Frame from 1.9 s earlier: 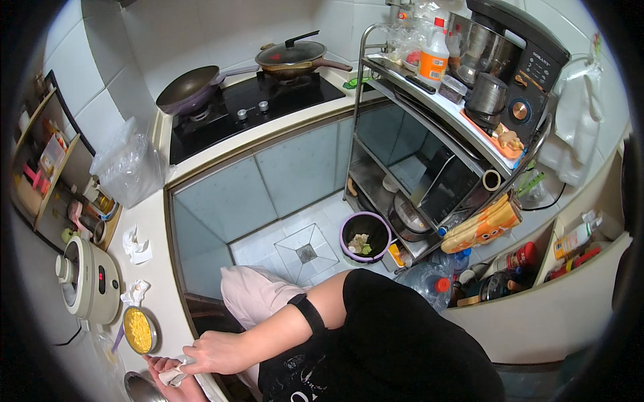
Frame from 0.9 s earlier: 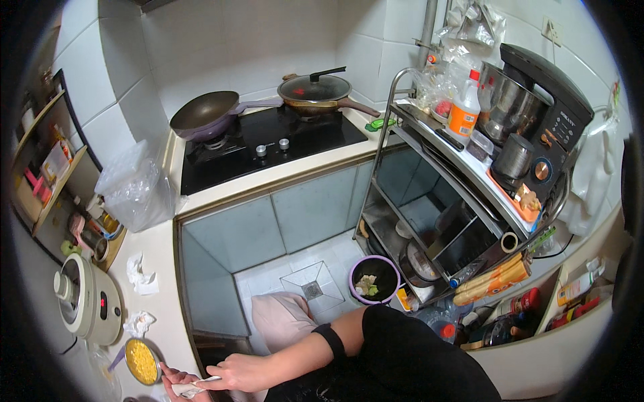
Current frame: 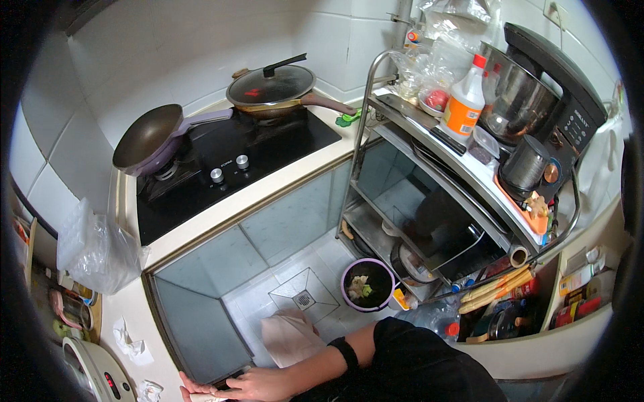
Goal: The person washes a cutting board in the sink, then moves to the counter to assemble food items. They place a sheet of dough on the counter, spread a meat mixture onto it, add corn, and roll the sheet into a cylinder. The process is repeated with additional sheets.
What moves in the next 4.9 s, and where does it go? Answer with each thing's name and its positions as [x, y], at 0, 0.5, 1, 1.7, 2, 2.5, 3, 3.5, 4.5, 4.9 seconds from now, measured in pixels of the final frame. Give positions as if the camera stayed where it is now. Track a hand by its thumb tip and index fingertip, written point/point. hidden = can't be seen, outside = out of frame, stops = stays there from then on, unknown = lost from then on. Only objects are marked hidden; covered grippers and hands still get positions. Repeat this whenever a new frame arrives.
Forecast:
folded dough wrapper: [203, 398] outside outside outside outside outside hidden hidden outside [222, 311]
flat metal filling spatula: outside outside outside [221, 397] outside outside hidden hidden outside [255, 322]
left hand: [183, 387]/[185, 374] [190, 397]/[190, 381] [187, 400]/[185, 386] [174, 393]/[172, 378] outside unknown
right hand: [244, 393]/[218, 394] outside outside/[220, 387] [227, 390]/[209, 375] outside outside outside unknown

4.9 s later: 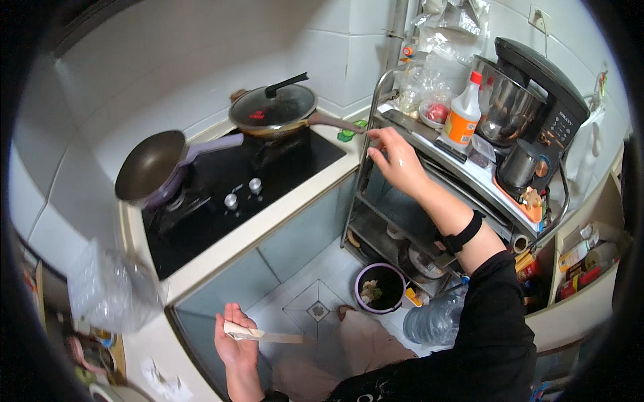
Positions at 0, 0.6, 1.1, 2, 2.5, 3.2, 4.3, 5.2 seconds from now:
folded dough wrapper: [240, 331] [206, 294] [215, 268] [205, 298] outside hidden hidden hidden
flat metal filling spatula: [274, 338] [247, 302] [260, 271] [255, 292] [252, 384] hidden outside outside
clear plastic compartment tray: hidden hidden hidden [386, 6] [221, 93] outside hidden hidden
translucent plastic lid: hidden hidden hidden [390, 2] [262, 97] outside [150, 352] [131, 364]
left hand: [214, 315]/[223, 306] [191, 276]/[197, 271] [196, 251]/[204, 236] [170, 284]/[174, 261] outside/[166, 389] unknown
right hand: [371, 150]/[371, 135] [435, 55]/[428, 53] [441, 82]/[426, 69] outside [255, 12]/[250, 22] [100, 360]/[101, 358] [140, 314]/[136, 307] outside

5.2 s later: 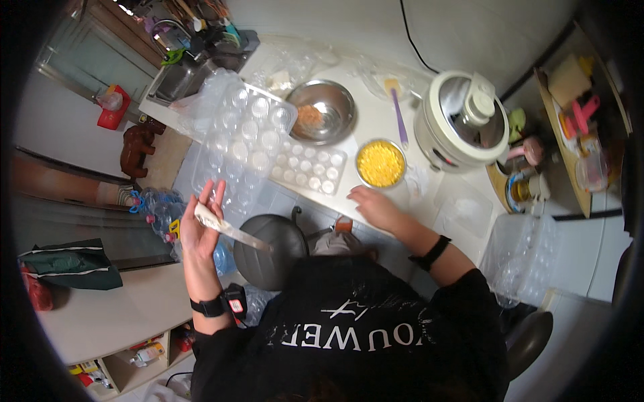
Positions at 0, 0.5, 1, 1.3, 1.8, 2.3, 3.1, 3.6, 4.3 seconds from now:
folded dough wrapper: [207, 217] [199, 176] [282, 126] [300, 137] [296, 149] [357, 179] [293, 190] [232, 217] [229, 126]
flat metal filling spatula: [241, 236] [223, 197] [298, 162] [312, 177] [310, 188] [352, 224] [307, 232] [265, 244] [249, 152]
clear plastic compartment tray: [309, 168] [317, 172] [550, 252] [537, 258] [529, 249] [523, 262] stops
clear plastic compartment tray: [241, 144] [234, 110] [335, 82] [354, 95] [349, 104] [435, 194] [513, 196] [517, 200] [408, 187]
left hand: [192, 194]/[212, 181] [193, 150]/[209, 141] [285, 95]/[305, 96] [303, 104]/[326, 104] [300, 117]/[323, 116] [373, 148]/[391, 163] [295, 153]/[322, 155] [216, 188]/[242, 176] [223, 108]/[242, 101]
right hand: [360, 211]/[353, 199] [342, 199]/[338, 195] [537, 298]/[540, 298] [523, 299]/[527, 298] [527, 279]/[546, 266] [476, 235]/[477, 218] [513, 237]/[522, 218] [508, 251]/[517, 236] [426, 236]/[435, 225]

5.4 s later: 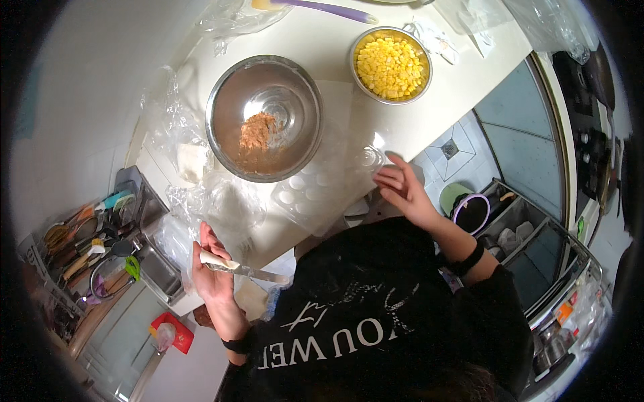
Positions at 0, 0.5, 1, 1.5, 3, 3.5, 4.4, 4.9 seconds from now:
folded dough wrapper: [216, 261] [230, 253] [229, 249] [253, 255] [272, 272] [280, 233] [265, 220] [268, 226]
flat metal filling spatula: [257, 273] [271, 269] [284, 264] [297, 260] [303, 264] [309, 242] [295, 216] [290, 225]
left hand: [194, 245]/[202, 223] [203, 235]/[214, 217] [201, 230]/[215, 210] [222, 245]/[225, 220] [248, 277]/[249, 257] [246, 235]/[260, 203] [243, 237]/[253, 197] [234, 226]/[250, 198]
right hand: [386, 186]/[386, 160] [421, 234]/[422, 231] [407, 223]/[408, 218] [409, 205]/[409, 201] [417, 136]/[412, 122] [320, 248]/[306, 235] [319, 223]/[310, 211] [314, 228]/[302, 225]

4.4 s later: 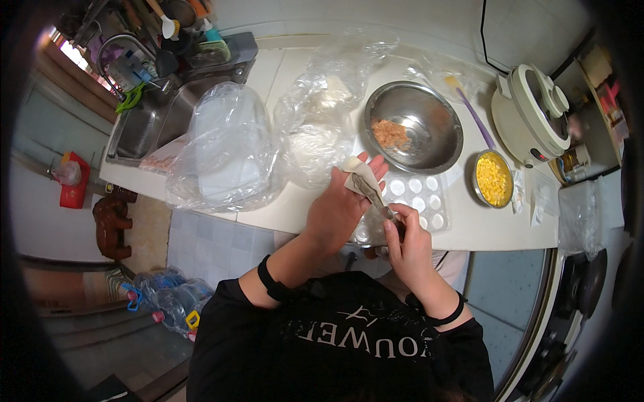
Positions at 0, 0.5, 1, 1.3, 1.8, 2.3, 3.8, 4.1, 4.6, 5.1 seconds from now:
folded dough wrapper: [361, 176] [349, 185] [347, 191] [347, 192] [326, 176] [331, 180] [345, 195] stops
flat metal filling spatula: [376, 201] [360, 205] [357, 213] [357, 216] [390, 207] [371, 216] [377, 226] [382, 219] [377, 219] [373, 226]
left hand: [334, 164]/[368, 155] [327, 153]/[366, 153] [328, 160]/[345, 170] [329, 162]/[342, 171] [311, 144]/[335, 140] [306, 147]/[337, 138] [329, 159]/[361, 173] [331, 157]/[361, 174] [324, 154]/[362, 147] [324, 159]/[356, 159]
right hand: [387, 224]/[393, 207] [373, 227]/[373, 213] [369, 235]/[365, 218] [371, 241]/[365, 223] [403, 238]/[396, 218] [392, 248]/[383, 227] [400, 261]/[391, 236] [399, 252]/[397, 229] [392, 253]/[389, 232] [395, 261]/[388, 240]

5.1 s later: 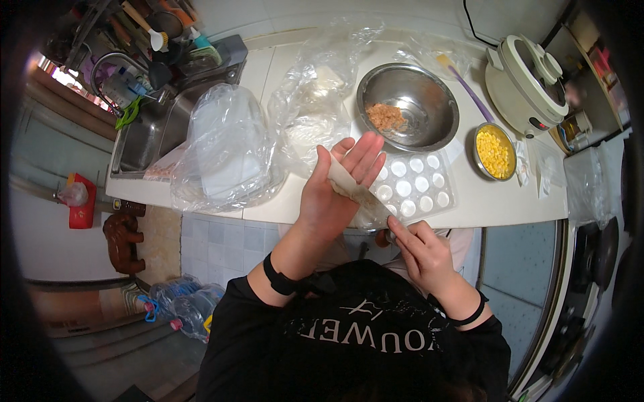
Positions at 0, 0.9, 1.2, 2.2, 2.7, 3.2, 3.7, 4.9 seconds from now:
folded dough wrapper: [343, 180] [340, 182] [343, 185] [372, 181] [370, 178] [330, 181] [404, 174] [409, 175]
flat metal filling spatula: [376, 208] [379, 208] [374, 212] [401, 212] [391, 197] [353, 204] [421, 191] [448, 193]
left hand: [320, 145]/[351, 142] [311, 144]/[328, 165] [325, 145]/[339, 172] [367, 178]/[370, 175] [365, 180]/[362, 176] [326, 179]/[324, 177] [398, 183]/[399, 172] [409, 174]/[398, 171]
right hand: [402, 242]/[392, 220] [404, 245]/[398, 222] [402, 251]/[391, 224] [415, 234]/[412, 213] [405, 217]/[401, 202] [371, 224]/[366, 208] [432, 213]/[430, 201] [464, 215]/[461, 204]

